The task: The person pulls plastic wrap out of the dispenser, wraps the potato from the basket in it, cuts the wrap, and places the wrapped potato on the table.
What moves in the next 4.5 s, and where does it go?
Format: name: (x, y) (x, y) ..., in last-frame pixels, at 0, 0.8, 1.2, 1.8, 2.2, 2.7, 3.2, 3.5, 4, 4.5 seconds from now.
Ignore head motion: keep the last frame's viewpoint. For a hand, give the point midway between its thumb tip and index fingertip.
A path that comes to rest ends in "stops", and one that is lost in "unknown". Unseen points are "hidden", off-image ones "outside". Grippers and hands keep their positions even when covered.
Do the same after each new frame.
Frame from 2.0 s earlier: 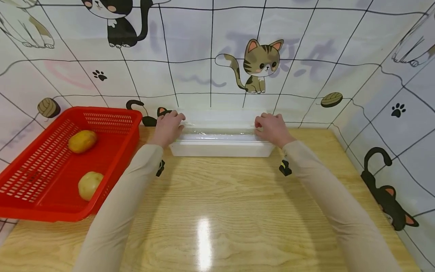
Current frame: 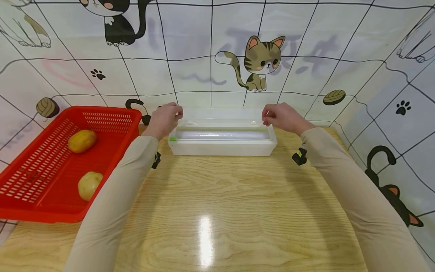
clear plastic wrap sheet: (222, 128) (223, 127) (223, 125) (222, 123) (223, 121) (223, 119) (222, 117) (223, 116) (223, 114) (223, 110)
left hand: (184, 118) (183, 114) (182, 112) (181, 107) (180, 104) (179, 101) (177, 97) (177, 94) (175, 89) (174, 81)
right hand: (267, 120) (269, 114) (269, 112) (270, 108) (271, 106) (273, 103) (274, 100) (274, 97) (277, 92) (279, 86)

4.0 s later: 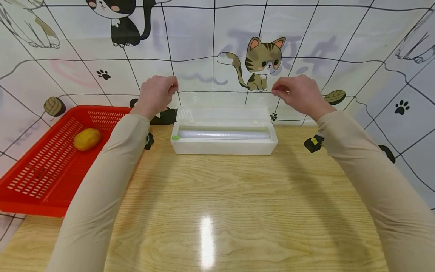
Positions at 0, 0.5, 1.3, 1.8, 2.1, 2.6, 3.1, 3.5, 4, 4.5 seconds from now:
clear plastic wrap sheet: (224, 113) (225, 110) (225, 104) (226, 101) (226, 99) (225, 95) (227, 91) (227, 87) (226, 83) (226, 83)
left hand: (178, 89) (178, 82) (174, 72) (175, 64) (173, 60) (171, 52) (169, 44) (166, 37) (162, 29) (160, 26)
right hand: (277, 92) (280, 86) (283, 76) (286, 68) (287, 62) (291, 55) (296, 47) (298, 39) (300, 29) (300, 26)

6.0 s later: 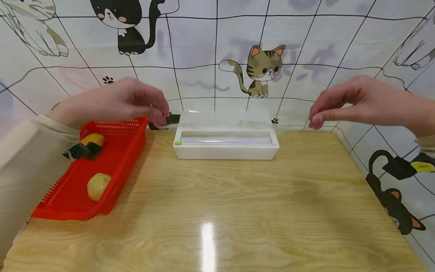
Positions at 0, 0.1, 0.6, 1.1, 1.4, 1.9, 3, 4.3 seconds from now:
clear plastic wrap sheet: (231, 130) (231, 138) (231, 167) (229, 187) (228, 193) stops
left hand: (165, 116) (166, 130) (163, 194) (176, 222) (181, 231) (183, 231) (182, 225) (156, 175)
right hand: (318, 119) (316, 135) (311, 192) (288, 224) (283, 230) (279, 236) (277, 233) (273, 229)

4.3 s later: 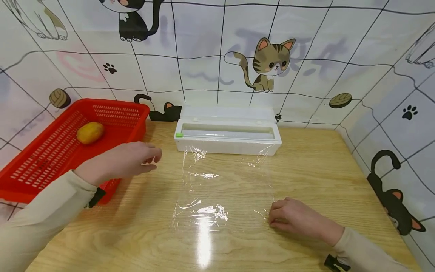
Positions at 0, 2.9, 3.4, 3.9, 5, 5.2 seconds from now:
pale yellow potato: hidden hidden (110, 134) (152, 140) (226, 189) (227, 192)

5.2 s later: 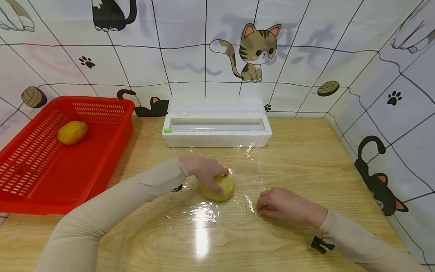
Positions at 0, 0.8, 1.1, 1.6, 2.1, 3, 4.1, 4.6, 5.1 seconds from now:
left hand: (226, 187) (225, 185) (226, 190) (228, 190) (228, 187) (186, 204) (177, 211) (177, 207) (179, 191)
right hand: (261, 214) (260, 213) (260, 213) (260, 213) (260, 213) (263, 202) (263, 184) (263, 183) (262, 180)

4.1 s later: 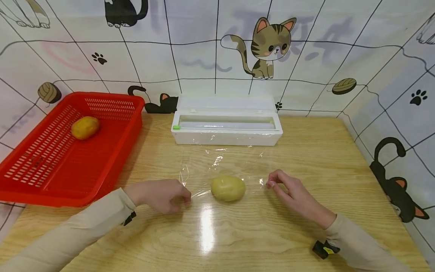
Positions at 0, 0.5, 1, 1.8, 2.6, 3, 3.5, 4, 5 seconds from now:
left hand: (185, 209) (185, 205) (188, 189) (190, 176) (193, 185) stops
right hand: (273, 184) (273, 183) (272, 180) (271, 180) (261, 185) (263, 186) (267, 189) (267, 186) (224, 185)

